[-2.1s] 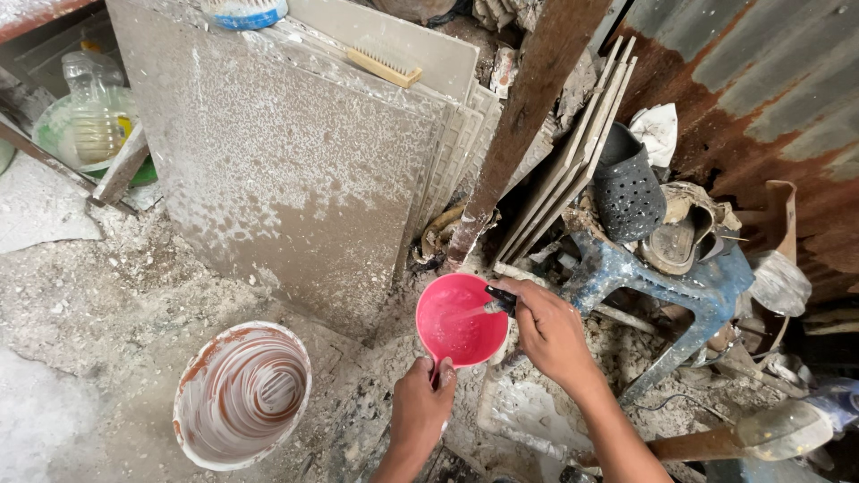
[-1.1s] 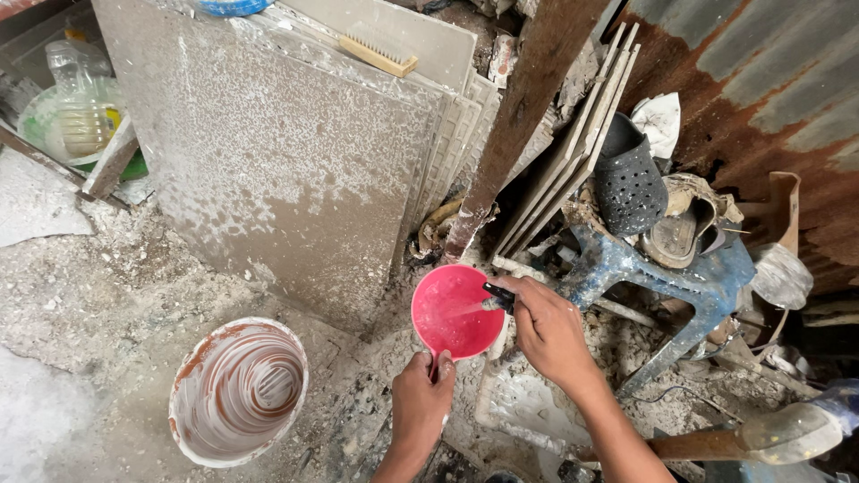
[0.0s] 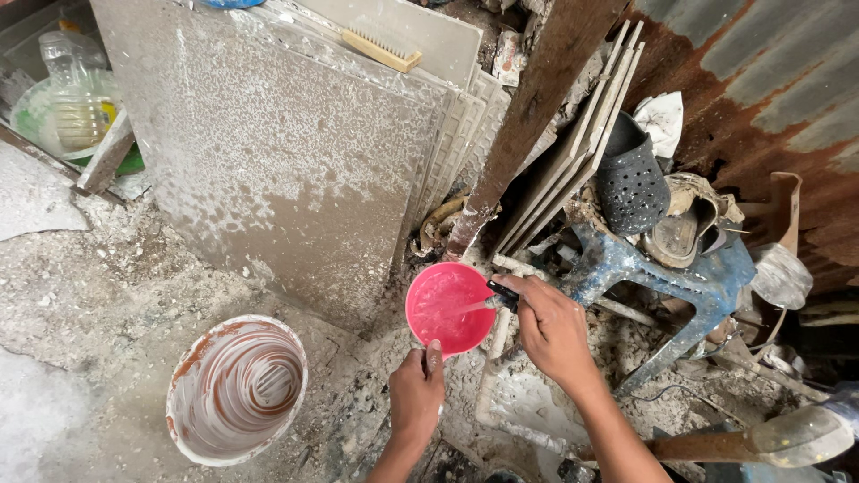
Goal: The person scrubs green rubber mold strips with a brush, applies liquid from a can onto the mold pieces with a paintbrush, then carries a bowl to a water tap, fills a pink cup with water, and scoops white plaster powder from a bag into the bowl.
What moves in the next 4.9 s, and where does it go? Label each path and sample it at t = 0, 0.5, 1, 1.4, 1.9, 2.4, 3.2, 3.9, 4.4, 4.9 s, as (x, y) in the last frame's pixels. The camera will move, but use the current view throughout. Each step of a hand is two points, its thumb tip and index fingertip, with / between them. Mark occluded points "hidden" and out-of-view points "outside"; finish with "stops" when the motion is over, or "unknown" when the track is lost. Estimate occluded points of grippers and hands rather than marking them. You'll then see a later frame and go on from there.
pink plastic cup with handle: (451, 309) (447, 307) (449, 307) (453, 310) (450, 309) (454, 312) (458, 315) (459, 314) (390, 330) (239, 393)
black tap handle: (503, 290) (504, 292) (504, 289) (504, 290) (505, 290) (504, 293) (503, 295) (522, 304) (512, 308) (512, 308)
left hand: (437, 352)/(441, 373) (440, 350)/(437, 370) (440, 349)/(439, 372) (442, 351)/(438, 373) (439, 353)/(438, 374) (442, 353)/(437, 372) (446, 359)/(440, 376) (446, 356)/(440, 374) (372, 371)/(368, 390) (255, 442)/(253, 457)
right hand: (528, 299)/(502, 277) (528, 297)/(503, 277) (527, 297)/(502, 276) (528, 298)/(503, 277) (529, 298)/(503, 277) (530, 298)/(502, 280) (534, 301)/(502, 284) (538, 323)/(521, 337) (528, 361)/(527, 362) (332, 395)/(327, 378)

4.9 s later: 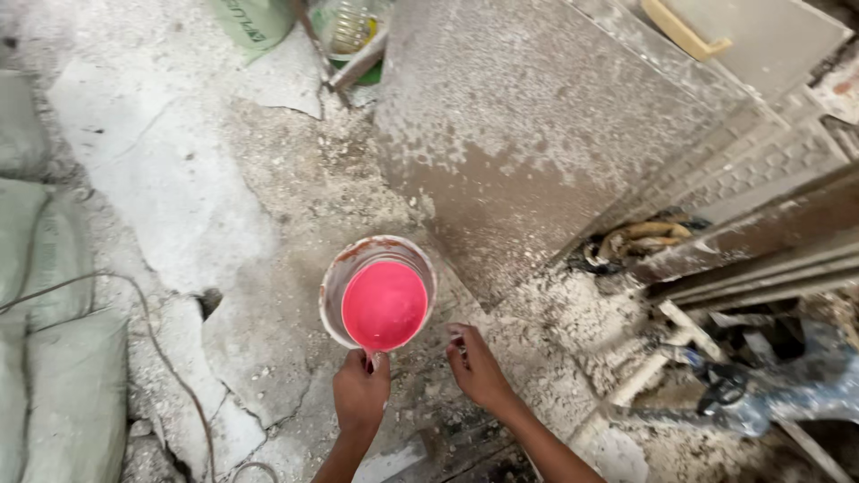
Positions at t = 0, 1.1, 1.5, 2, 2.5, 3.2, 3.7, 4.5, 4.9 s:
pink plastic cup with handle: (385, 306) (321, 306) (350, 285) (611, 346) (622, 347) (601, 332) (602, 336) (595, 339) (594, 337)
black tap handle: (722, 389) (722, 389) (722, 389) (725, 380) (724, 359) (718, 356) (718, 358) (713, 376) (725, 391)
left hand: (381, 351)/(374, 362) (336, 340)/(322, 343) (350, 323)/(349, 322) (568, 380)/(559, 367) (594, 388)/(576, 384) (574, 378)/(564, 381) (573, 380)/(562, 381) (569, 383)/(554, 383) (566, 382)/(554, 384)
right hand: (452, 350)/(451, 332) (438, 342)/(457, 324) (600, 413)/(587, 373) (692, 360)/(697, 338) (706, 349)/(708, 322) (741, 367)/(716, 333) (747, 373)/(717, 336) (742, 380)/(698, 359) (745, 398)/(714, 403)

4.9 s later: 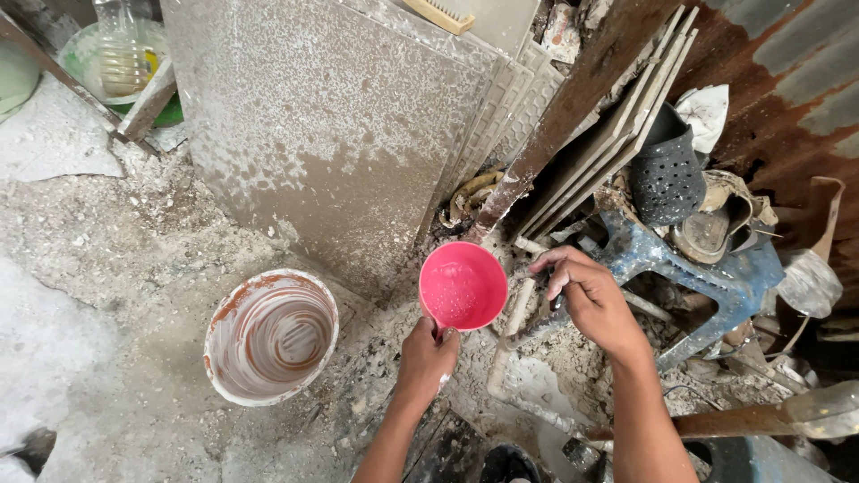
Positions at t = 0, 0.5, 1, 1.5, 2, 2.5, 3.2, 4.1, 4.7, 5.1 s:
pink plastic cup with handle: (463, 286) (457, 287) (468, 286) (450, 284) (241, 329) (186, 332) outside outside outside outside
plaster-streaked orange bowl: (271, 337) (271, 337) (271, 337) (271, 337) (271, 337) (271, 337) (271, 337) (250, 328) (160, 400) hidden
left hand: (455, 333)/(447, 340) (453, 333)/(442, 339) (464, 333)/(453, 340) (443, 329)/(436, 340) (269, 365)/(255, 367) (230, 372)/(214, 374) (444, 27)/outside (230, 292)/(222, 289) (97, 475)/outside unknown
right hand: (568, 281)/(551, 294) (548, 291)/(535, 275) (549, 277)/(540, 276) (553, 278)/(550, 280) (392, 329)/(377, 325) (368, 339)/(362, 334) (501, 366)/(478, 356) (304, 348)/(319, 354) (331, 293)/(366, 299) outside

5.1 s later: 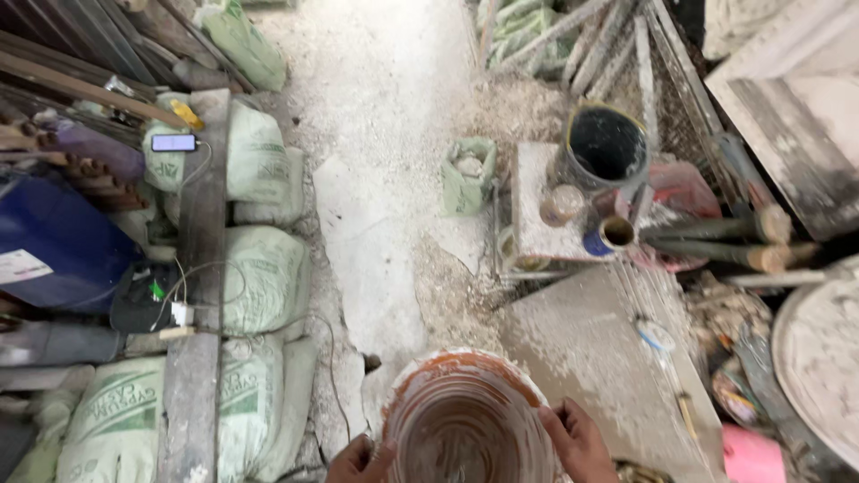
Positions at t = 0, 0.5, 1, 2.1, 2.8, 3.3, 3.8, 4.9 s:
plaster-streaked orange bowl: (466, 429) (392, 145) (357, 29) outside outside outside outside outside
left hand: (390, 444)/(375, 465) (348, 170)/(338, 188) (330, 53)/(320, 67) outside outside unknown
right hand: (544, 413)/(547, 425) (465, 164)/(467, 176) (423, 62)/(427, 71) outside outside outside outside outside

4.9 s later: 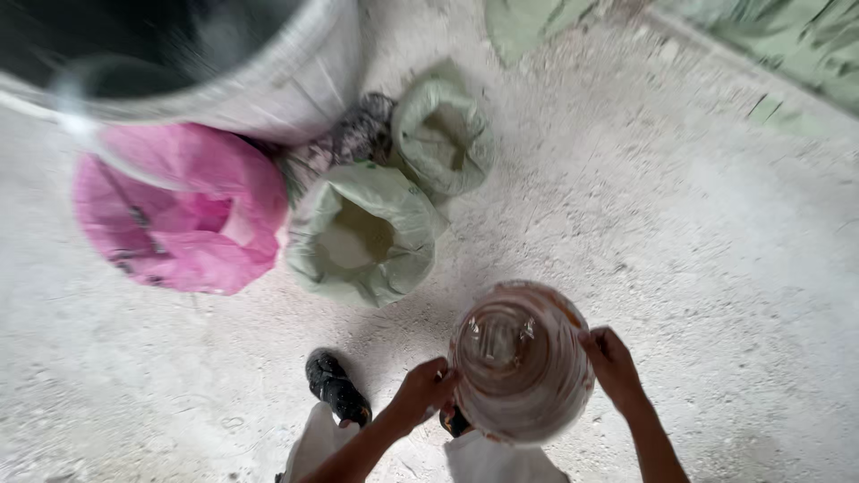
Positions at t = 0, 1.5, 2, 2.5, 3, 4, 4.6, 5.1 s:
plaster-streaked orange bowl: (521, 361) (499, 291) stops
open green bag of plaster powder: (362, 235) (394, 240) (397, 255) (394, 256) (394, 254) (403, 261) stops
left hand: (459, 371)/(454, 386) (334, 260)/(312, 219) (357, 249)/(350, 225) (348, 243)/(343, 220) (345, 239)/(341, 217) (364, 249)/(364, 224) (366, 241)/(363, 218) (357, 240)/(343, 210)
right hand: (579, 331)/(581, 343) (393, 214)/(399, 204) (399, 233)/(402, 223) (410, 206)/(415, 195) (394, 227)/(396, 217) (401, 229)/(404, 217) (389, 237)/(387, 227) (376, 238)/(361, 225)

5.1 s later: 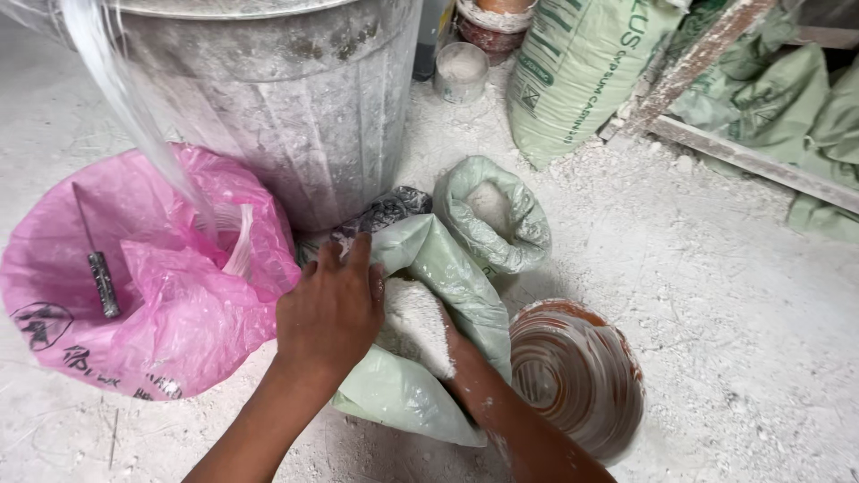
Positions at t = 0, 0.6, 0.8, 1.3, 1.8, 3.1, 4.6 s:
open green bag of plaster powder: (423, 329) (422, 324) (419, 323) (406, 315) (388, 303) (404, 321) (386, 302)
left hand: (375, 271)/(360, 236) (356, 267)/(358, 232) (356, 271)/(359, 232) (382, 334)/(351, 250) (363, 364)/(360, 279) (360, 340)/(340, 260) (356, 351)/(349, 274)
right hand: (389, 311)/(369, 302) (566, 315)/(523, 312) (552, 359)/(527, 352) (501, 298)/(502, 270) (388, 299)/(385, 276) (537, 308)/(542, 284) (417, 309)/(413, 294)

